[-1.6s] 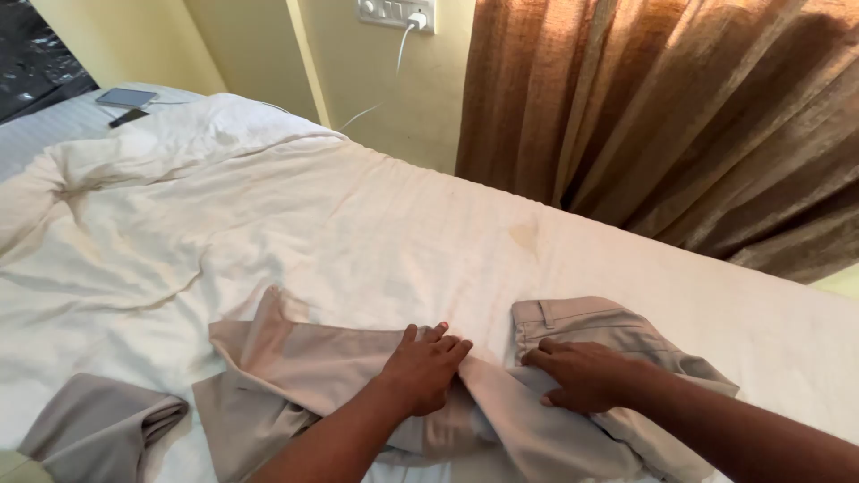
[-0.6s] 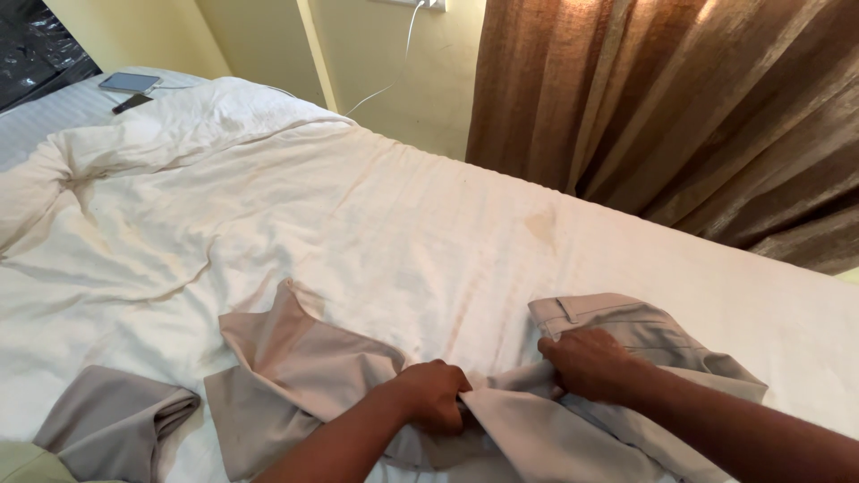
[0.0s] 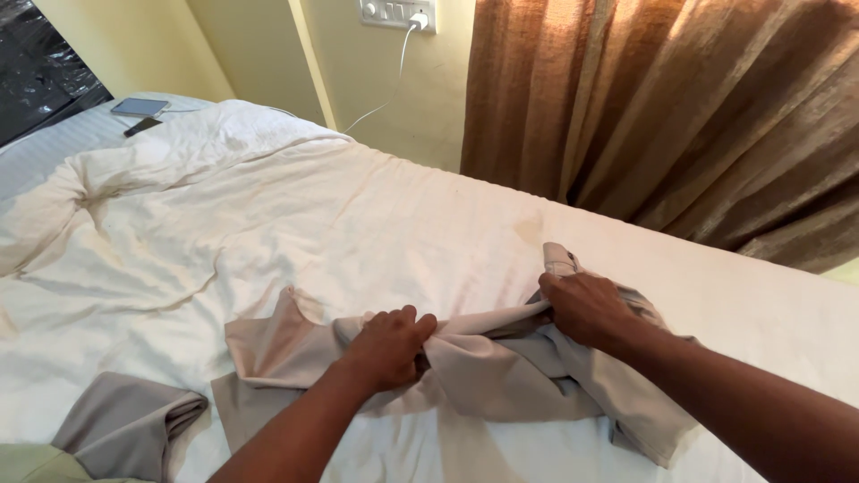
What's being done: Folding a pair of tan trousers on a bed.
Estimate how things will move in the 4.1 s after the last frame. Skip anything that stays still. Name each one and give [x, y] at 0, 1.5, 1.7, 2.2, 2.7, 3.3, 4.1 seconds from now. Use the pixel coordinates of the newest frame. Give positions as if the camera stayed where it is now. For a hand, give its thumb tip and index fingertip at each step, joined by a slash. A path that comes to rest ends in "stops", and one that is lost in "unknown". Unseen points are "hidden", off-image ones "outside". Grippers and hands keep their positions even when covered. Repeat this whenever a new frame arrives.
tan trousers: [483, 365] [456, 378] [457, 369] [457, 366] [468, 381] [474, 392] [476, 391]
left hand: [425, 357]/[425, 333] [399, 424]/[383, 382] [389, 379]/[365, 370] [392, 376]/[387, 355] [379, 388]/[384, 386] [415, 405]/[401, 374] [438, 388]/[443, 382]
right hand: [546, 312]/[553, 296] [532, 308]/[528, 287] [526, 309]/[531, 283] [558, 314]/[546, 283] [582, 312]/[595, 274] [592, 310]/[576, 261] [508, 330]/[471, 290]

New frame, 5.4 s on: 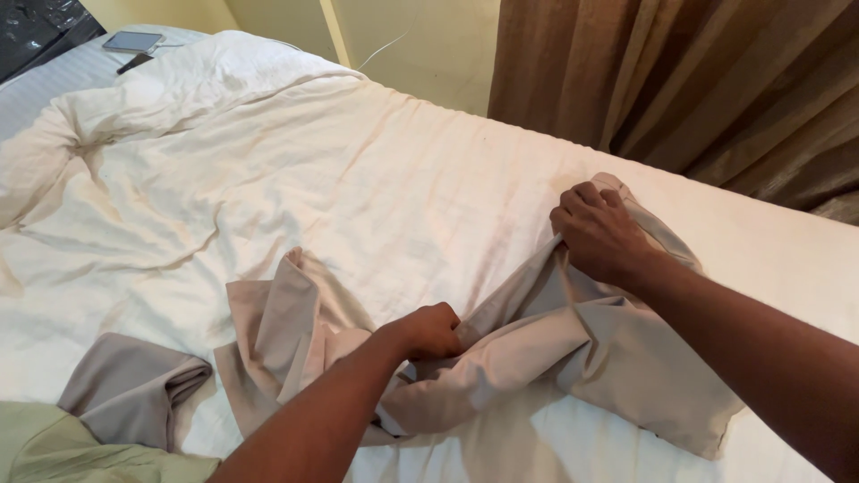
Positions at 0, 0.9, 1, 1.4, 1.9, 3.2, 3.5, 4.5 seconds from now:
tan trousers: [499, 358] [502, 359] [502, 359] [506, 340] [509, 337] [514, 340] [513, 338] [510, 285]
left hand: [461, 350]/[456, 343] [440, 364]/[436, 359] [436, 366]/[432, 358] [436, 323]/[431, 316] [442, 320]/[439, 310] [433, 319]/[434, 312] [418, 320]/[414, 324] [388, 196]/[388, 203]
right hand: [567, 236]/[562, 228] [612, 218]/[602, 210] [618, 216]/[607, 207] [633, 212]/[629, 202] [573, 266]/[553, 243] [514, 250]/[507, 242] [526, 231]/[525, 214] [561, 187]/[560, 173]

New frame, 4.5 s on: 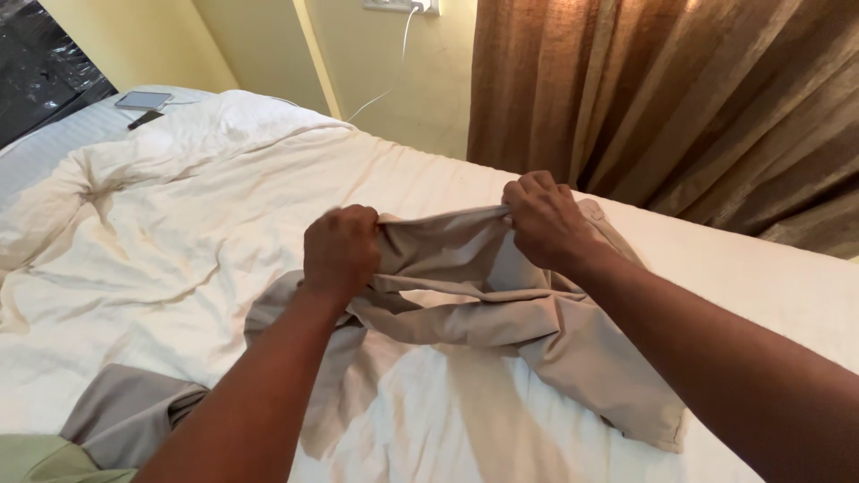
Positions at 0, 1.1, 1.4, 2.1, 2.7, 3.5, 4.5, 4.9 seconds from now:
tan trousers: [476, 298] [475, 291] [467, 292] [472, 300] [466, 295] [448, 305] [420, 306] [427, 303]
left hand: [371, 227]/[371, 233] [349, 232]/[355, 231] [324, 241]/[329, 235] [270, 299]/[258, 255] [218, 267]/[193, 263] [182, 249]/[183, 251] [194, 315]/[176, 279] [208, 311]/[184, 268]
right hand: [513, 216]/[511, 205] [516, 204]/[521, 194] [528, 202]/[531, 196] [588, 209]/[589, 192] [601, 209]/[610, 197] [514, 223]/[511, 207] [485, 243]/[482, 219] [542, 256]/[529, 237]

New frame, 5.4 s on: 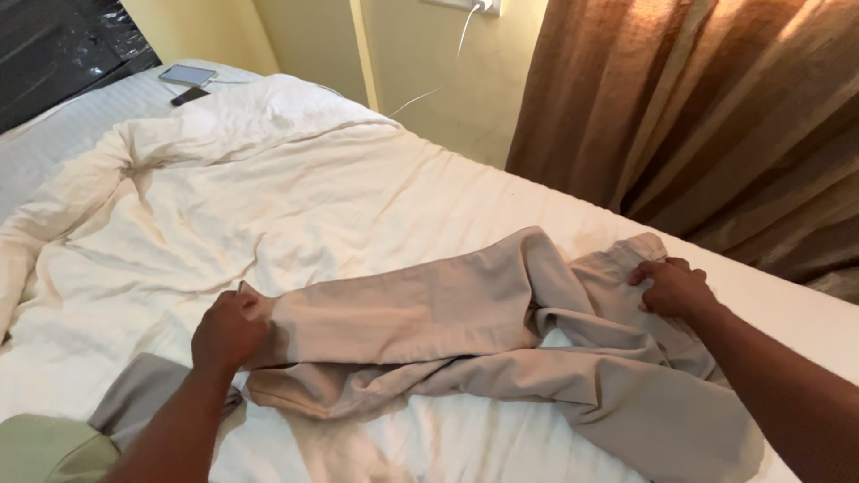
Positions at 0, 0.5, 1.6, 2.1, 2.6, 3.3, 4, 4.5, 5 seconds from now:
tan trousers: [490, 333] [507, 332] [507, 334] [515, 335] [511, 345] [516, 347] [519, 346] [522, 347] [527, 350]
left hand: [263, 320]/[256, 302] [269, 325]/[250, 303] [227, 315]/[201, 268] [263, 339]/[230, 278] [289, 339]/[281, 304] [285, 372]/[261, 376] [271, 366]/[232, 365] [282, 356]/[273, 369] [279, 354]/[275, 356]
right hand: [642, 309]/[634, 283] [653, 314]/[637, 288] [723, 301]/[735, 294] [720, 339]/[717, 296] [714, 333]/[685, 292] [712, 356]/[715, 358] [744, 355]/[799, 334] [734, 361]/[739, 382] [743, 391]/[742, 383]

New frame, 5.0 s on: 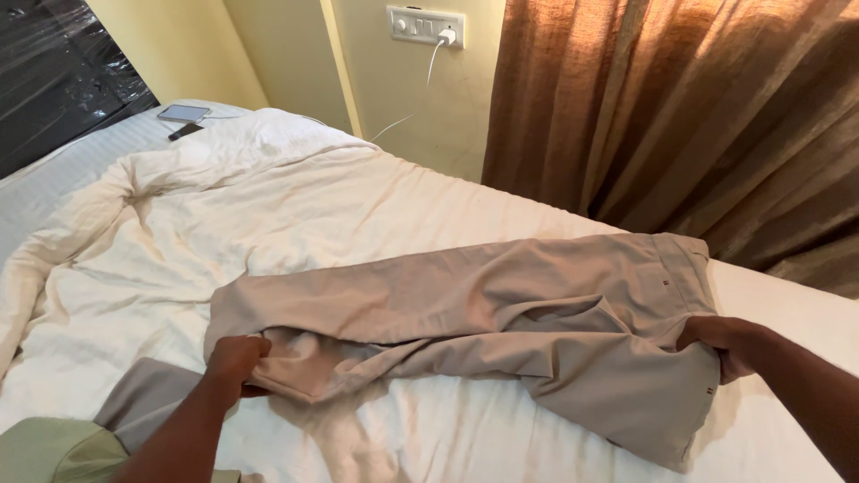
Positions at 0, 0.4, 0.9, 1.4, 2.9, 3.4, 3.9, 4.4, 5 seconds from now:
tan trousers: [490, 327] [498, 328] [496, 327] [498, 328] [506, 326] stops
left hand: [270, 346]/[267, 349] [240, 364]/[236, 379] [252, 371]/[245, 382] [241, 349]/[251, 370] [215, 393]/[196, 389] [215, 389]/[211, 397] [235, 375]/[218, 384] [225, 403]/[199, 409] [197, 384]/[153, 385]
right hand: [676, 348]/[681, 345] [701, 346]/[711, 340] [704, 327]/[726, 346] [724, 316]/[726, 359] [743, 384]/[750, 378] [714, 382]/[748, 382] [714, 359]/[722, 375] [718, 383]/[742, 379] [745, 386]/[776, 384]

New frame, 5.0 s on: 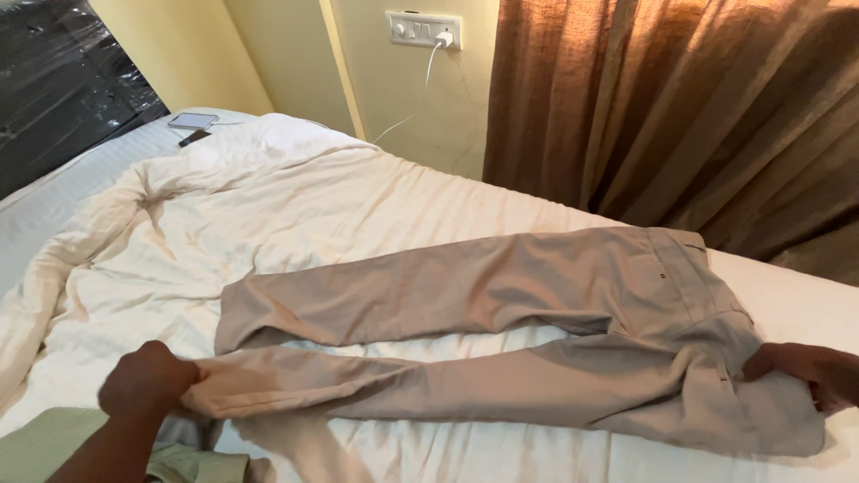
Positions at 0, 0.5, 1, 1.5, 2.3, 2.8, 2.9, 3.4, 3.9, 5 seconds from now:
left hand: [208, 374]/[168, 376] [215, 365]/[161, 368] [208, 396]/[187, 398] [191, 368]/[178, 333] [191, 382]/[177, 379] [188, 401]/[173, 403] [183, 407]/[166, 412] [205, 365]/[176, 357] [257, 396]/[251, 355] [326, 366]/[322, 373]
right hand: [739, 370]/[772, 369] [745, 367]/[780, 318] [708, 386]/[727, 330] [744, 385]/[763, 374] [702, 347]/[718, 332] [703, 363]/[713, 329] [714, 359]/[728, 331] [702, 355]/[725, 316] [671, 352]/[670, 301] [548, 366]/[553, 352]

